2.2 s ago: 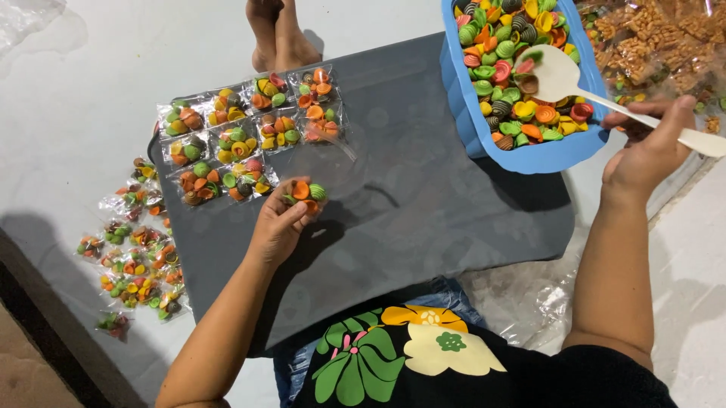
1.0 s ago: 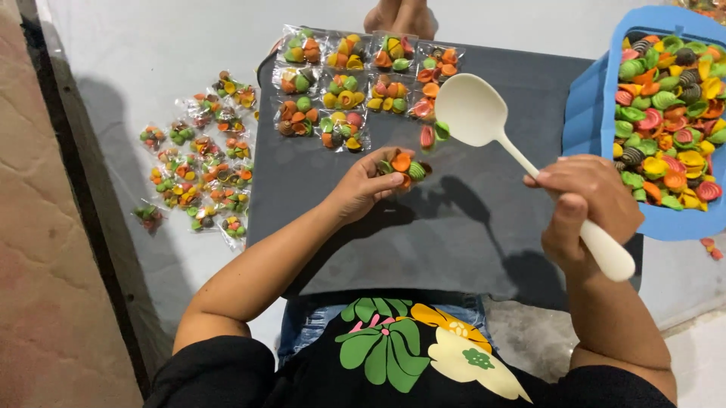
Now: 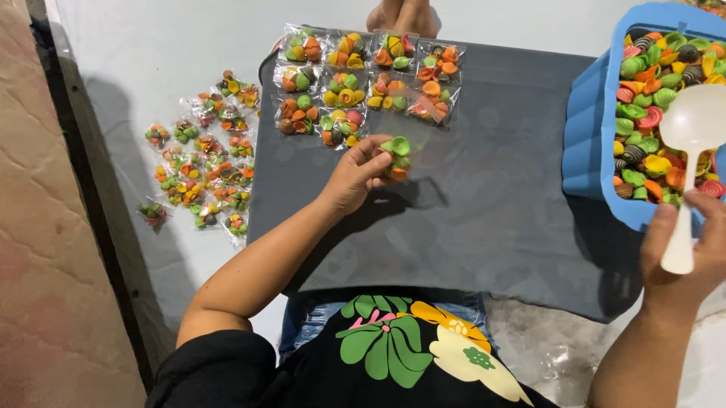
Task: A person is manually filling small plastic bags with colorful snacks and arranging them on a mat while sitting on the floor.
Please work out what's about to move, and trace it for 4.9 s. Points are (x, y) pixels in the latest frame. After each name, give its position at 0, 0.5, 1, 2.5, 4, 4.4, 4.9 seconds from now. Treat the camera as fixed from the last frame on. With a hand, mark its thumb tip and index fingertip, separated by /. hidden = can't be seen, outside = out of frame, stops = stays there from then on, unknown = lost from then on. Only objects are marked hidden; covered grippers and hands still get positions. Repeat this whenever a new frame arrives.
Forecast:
white plastic spoon: (692, 156) (669, 167) stops
small clear bag of colorful snacks: (398, 154) (433, 141) (571, 102) (435, 161) (434, 174) (434, 180) (433, 168)
green shell-shaped snack piece: (398, 146) (443, 133) (608, 124) (662, 139) stops
left hand: (387, 159)/(393, 143) (426, 139)/(432, 127) (579, 99)/(574, 92) (445, 160)/(446, 139) (425, 165)/(428, 152) (422, 165)/(429, 153) (431, 185)/(430, 154)
right hand: (675, 207)/(691, 195) (612, 229)/(680, 202) (635, 286)/outside (454, 172)/(459, 143) (449, 167)/(445, 155) (453, 165)/(452, 156) (458, 165)/(449, 165)

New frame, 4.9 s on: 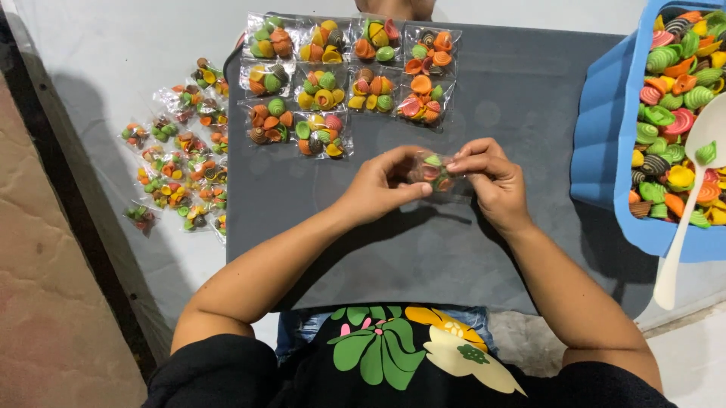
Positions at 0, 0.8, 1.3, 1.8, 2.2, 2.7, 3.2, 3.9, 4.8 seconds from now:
small clear bag of colorful snacks: (433, 171) (460, 147) (442, 140) (446, 129) (457, 129) (510, 35) (490, 32) (491, 34) (478, 37)
left hand: (432, 190)/(430, 156) (442, 204)/(449, 161) (426, 168)/(410, 113) (418, 168)/(411, 117) (428, 168)/(420, 116) (431, 164)/(429, 121) (429, 164)/(430, 124) (431, 173)/(428, 126) (433, 174)/(443, 143)
right hand: (461, 167)/(451, 168) (449, 171)/(476, 147) (446, 161)/(451, 138) (444, 155)/(446, 140) (456, 150)/(459, 132) (517, 46)/(544, 18) (499, 32)/(518, 18) (431, 69)/(432, 47) outside/(706, 362)

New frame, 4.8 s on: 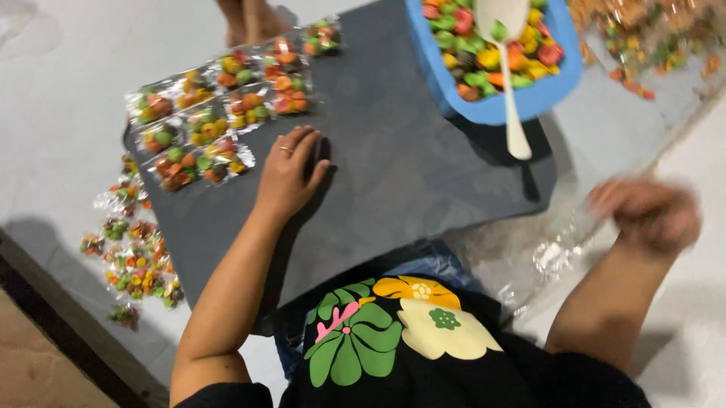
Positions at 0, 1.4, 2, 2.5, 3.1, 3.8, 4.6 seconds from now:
empty clear plastic bag: hidden hidden (663, 165) (297, 131) (286, 130) (306, 147) (297, 160)
left hand: (326, 164)/(317, 134) (336, 154)/(337, 137) (326, 157)/(324, 139) (323, 189)/(276, 123) (310, 164)/(281, 125) (289, 150)/(291, 134) (291, 148)/(290, 145)
right hand: (681, 235)/(622, 211) (531, 136)/(526, 140) (663, 183)/(700, 129) (320, 173)/(298, 120) (313, 178)/(281, 134) (321, 140)/(321, 119) (317, 161)/(311, 144)

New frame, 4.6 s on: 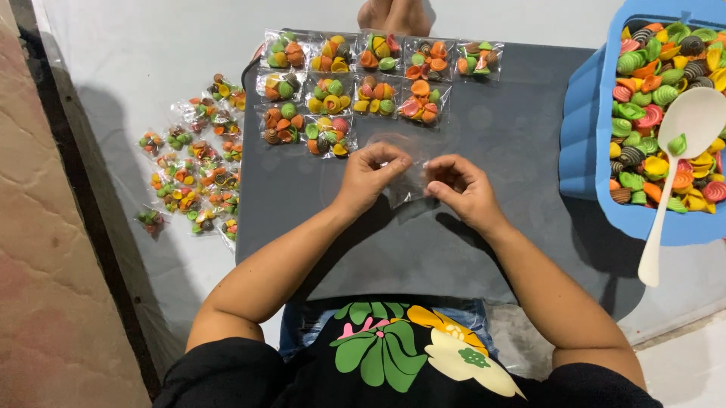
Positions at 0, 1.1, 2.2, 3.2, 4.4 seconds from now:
empty clear plastic bag: (408, 176) (418, 169) (445, 145) (436, 165) (443, 182)
left hand: (410, 162)/(408, 158) (419, 180)/(406, 182) (401, 154)/(412, 140) (423, 192)/(431, 140) (419, 198)/(432, 148)
right hand: (428, 185)/(429, 167) (426, 172)/(430, 159) (459, 154)/(465, 144) (453, 182)/(433, 188) (457, 210)/(444, 178)

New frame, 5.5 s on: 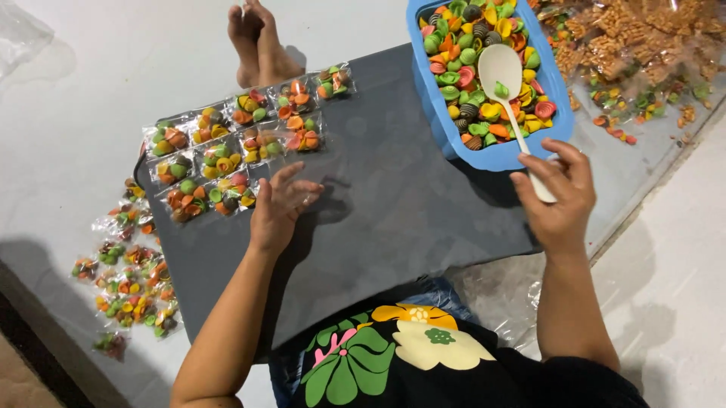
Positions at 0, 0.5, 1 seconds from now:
white plastic spoon: (508, 109) (530, 74) (456, 81)
right hand: (512, 175)/(522, 157) (551, 122)/(549, 109) (488, 167)/(469, 153)

